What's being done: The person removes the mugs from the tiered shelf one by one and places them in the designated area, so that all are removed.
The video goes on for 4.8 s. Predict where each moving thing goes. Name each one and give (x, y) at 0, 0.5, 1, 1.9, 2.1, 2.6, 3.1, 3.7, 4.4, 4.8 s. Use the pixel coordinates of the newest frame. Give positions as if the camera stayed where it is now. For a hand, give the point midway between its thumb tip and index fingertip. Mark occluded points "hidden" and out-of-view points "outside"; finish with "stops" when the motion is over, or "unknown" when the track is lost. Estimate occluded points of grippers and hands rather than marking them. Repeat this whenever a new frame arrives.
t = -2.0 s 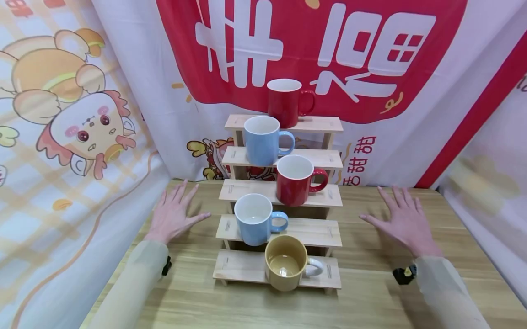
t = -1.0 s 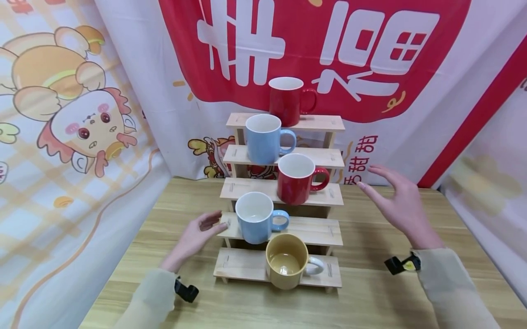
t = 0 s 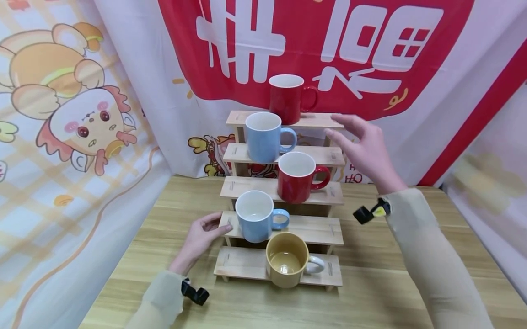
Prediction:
red mug: (286, 98) (286, 98) (287, 98) (289, 98) (293, 99) (334, 99) (391, 113) (375, 166) (357, 188) (357, 190)
right hand: (326, 123) (306, 89) (303, 87) (303, 92) (308, 93) (354, 91) (415, 110) (389, 167) (367, 189) (360, 194)

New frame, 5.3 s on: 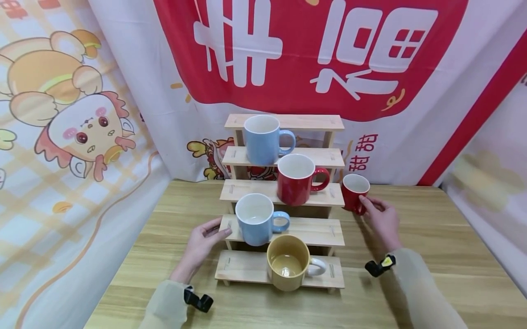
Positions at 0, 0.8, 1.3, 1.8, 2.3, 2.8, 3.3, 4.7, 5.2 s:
light blue mug: (262, 140) (262, 140) (262, 140) (262, 140) (262, 140) (262, 141) (270, 130) (391, 137) (402, 160)
right hand: (359, 196) (347, 143) (303, 132) (280, 133) (277, 132) (276, 132) (287, 122) (410, 138) (413, 162)

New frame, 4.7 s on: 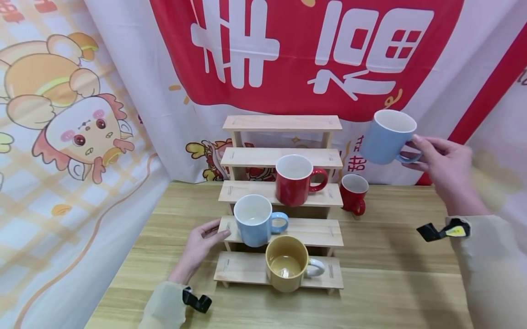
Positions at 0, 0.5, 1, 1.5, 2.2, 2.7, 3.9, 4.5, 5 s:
light blue mug: (389, 137) (399, 160) (390, 185) (382, 190) stops
right hand: (408, 138) (411, 162) (401, 187) (391, 191) (390, 196) (384, 164) (312, 168) stops

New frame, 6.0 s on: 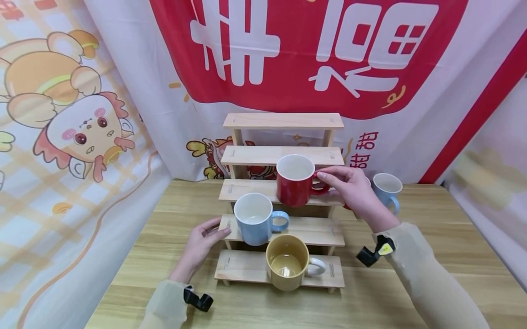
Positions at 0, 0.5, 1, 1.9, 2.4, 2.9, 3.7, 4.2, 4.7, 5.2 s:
red mug: (295, 180) (321, 178) (375, 179) (435, 178) (420, 189) (416, 193) stops
right hand: (313, 174) (341, 174) (399, 180) (452, 182) (431, 192) (423, 199) (423, 174) (364, 166) (309, 194) (281, 212)

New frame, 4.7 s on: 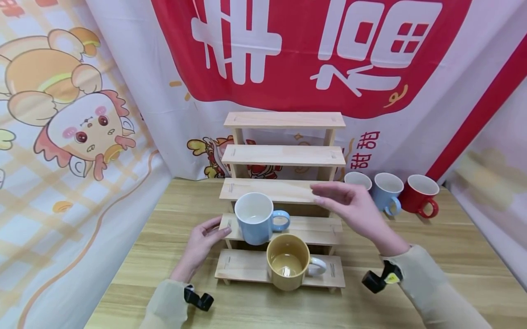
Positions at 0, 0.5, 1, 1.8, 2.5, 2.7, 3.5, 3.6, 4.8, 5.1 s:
light blue mug: (254, 218) (254, 218) (254, 218) (256, 219) (258, 219) (258, 216) (308, 194) (320, 190) (380, 211) (374, 223)
right hand: (310, 193) (282, 212) (271, 212) (272, 211) (274, 212) (275, 211) (329, 191) (342, 189) (397, 215) (388, 228)

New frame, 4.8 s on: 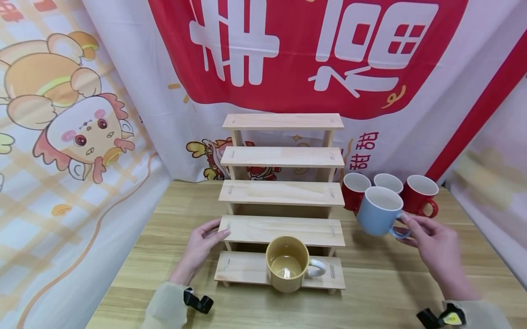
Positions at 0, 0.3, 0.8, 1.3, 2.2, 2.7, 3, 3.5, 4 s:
light blue mug: (380, 211) (373, 224) (368, 227) stops
right hand: (396, 216) (388, 228) (378, 235) (377, 236) (342, 229) (314, 259) (309, 262) stops

